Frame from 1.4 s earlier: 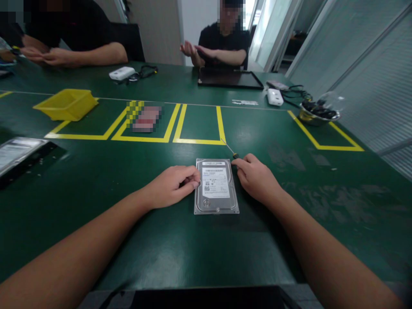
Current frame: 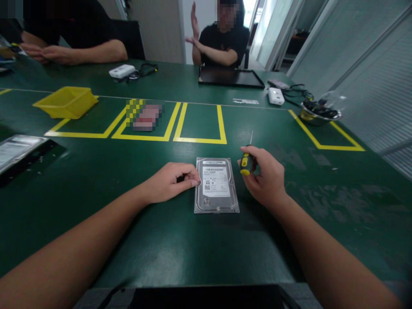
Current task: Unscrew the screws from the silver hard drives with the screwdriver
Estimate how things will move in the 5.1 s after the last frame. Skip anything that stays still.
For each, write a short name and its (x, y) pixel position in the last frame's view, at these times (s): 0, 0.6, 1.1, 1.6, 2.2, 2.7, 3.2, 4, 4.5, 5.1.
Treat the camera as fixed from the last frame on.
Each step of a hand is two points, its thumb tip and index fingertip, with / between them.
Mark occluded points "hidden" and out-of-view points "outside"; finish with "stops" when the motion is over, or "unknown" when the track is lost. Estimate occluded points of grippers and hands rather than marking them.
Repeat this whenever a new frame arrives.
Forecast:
black and yellow screwdriver: (247, 160) (241, 166) (230, 172) (224, 177) (250, 163) (247, 171) (249, 151) (205, 148) (203, 151) (204, 152)
right hand: (247, 166)/(240, 151) (241, 172)/(234, 158) (234, 178)/(225, 164) (229, 182)/(219, 170) (241, 169)/(241, 151) (234, 178)/(239, 156) (233, 158)/(235, 144) (201, 136)/(204, 136) stops

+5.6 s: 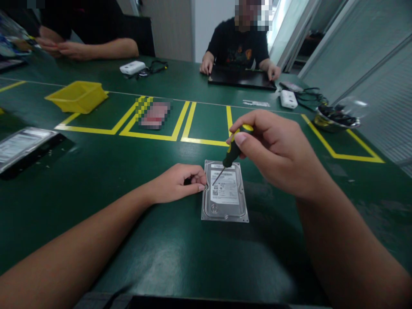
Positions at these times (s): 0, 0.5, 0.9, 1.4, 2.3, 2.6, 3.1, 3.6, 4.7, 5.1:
black and yellow screwdriver: (233, 152) (227, 155) (227, 155) (221, 160) (216, 163) (218, 162) (218, 162) (217, 159) (218, 159) (221, 160)
right hand: (234, 137)/(231, 136) (229, 141)/(226, 140) (230, 142)/(225, 141) (232, 157)/(211, 144) (220, 163)/(210, 160) (227, 157)/(210, 149) (228, 157)/(210, 150) (227, 156)/(207, 146) (240, 158)/(211, 150) (238, 163)/(217, 157)

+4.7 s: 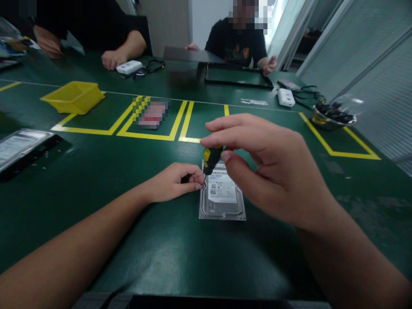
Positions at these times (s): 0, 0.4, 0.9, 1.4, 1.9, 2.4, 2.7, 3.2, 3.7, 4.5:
right hand: (232, 157)/(203, 150) (230, 162)/(209, 157) (245, 163)/(204, 156) (243, 161)/(207, 157) (231, 162)/(200, 150) (213, 168)/(209, 162) (211, 168)/(216, 163) (214, 163)/(204, 153) (213, 167)/(195, 150) (205, 171)/(197, 157)

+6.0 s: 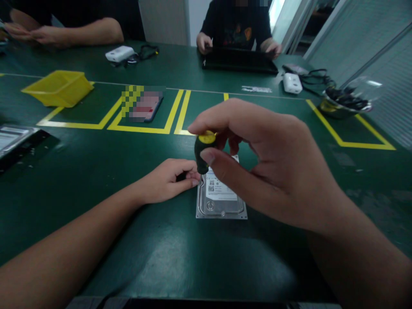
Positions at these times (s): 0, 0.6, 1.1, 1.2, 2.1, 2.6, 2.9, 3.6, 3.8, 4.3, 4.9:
black and yellow screwdriver: (203, 151) (207, 153) (207, 154) (206, 155) hidden hidden hidden hidden (269, 131) (257, 148) (253, 153)
right hand: (211, 161)/(189, 136) (224, 145)/(196, 141) (209, 147)/(199, 145) (208, 147)/(199, 145) (219, 156)/(188, 121) (217, 155)/(185, 129) unknown

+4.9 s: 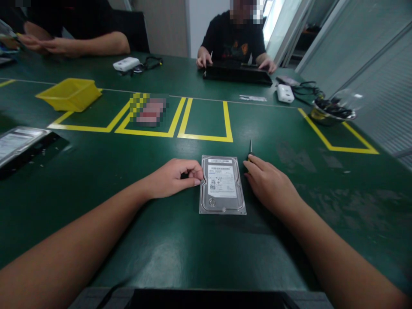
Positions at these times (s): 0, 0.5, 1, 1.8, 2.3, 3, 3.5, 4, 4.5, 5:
black and yellow screwdriver: (250, 154) (251, 155) (252, 155) (255, 162) stops
left hand: (201, 182)/(202, 182) (199, 182)/(200, 182) (205, 188)/(199, 178) (209, 197)/(201, 179) stops
right hand: (249, 174)/(244, 164) (250, 175)/(245, 167) (248, 174)/(244, 166) (339, 158)/(350, 160) (344, 171)/(345, 173) (346, 169)/(345, 170) (347, 167)/(346, 169) (346, 163)/(351, 167) (323, 160)/(320, 165) (227, 192)/(222, 198)

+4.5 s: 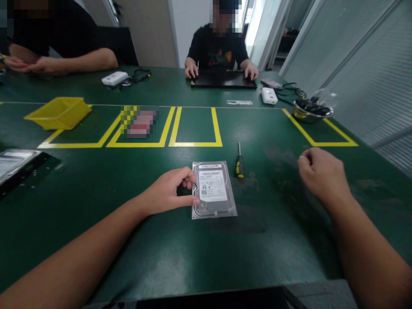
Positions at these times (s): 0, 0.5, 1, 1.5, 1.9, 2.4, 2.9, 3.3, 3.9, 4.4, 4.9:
left hand: (200, 201)/(195, 185) (200, 201)/(194, 186) (196, 188)/(190, 190) (198, 199)/(198, 197) (198, 202)/(200, 201) (198, 201)/(200, 199) (189, 192)/(196, 190) (187, 190)/(187, 191) (187, 195)/(183, 204) (194, 190)/(193, 190) (193, 189)/(196, 188)
right hand: (302, 158)/(301, 162) (211, 197)/(208, 203) (212, 196)/(209, 198) (206, 202)/(203, 204) (207, 203)/(202, 203) (208, 204)/(200, 204) (206, 208)/(190, 192) (202, 213)/(189, 198) (205, 212)/(196, 211) (205, 215)/(201, 217) (206, 213)/(204, 214)

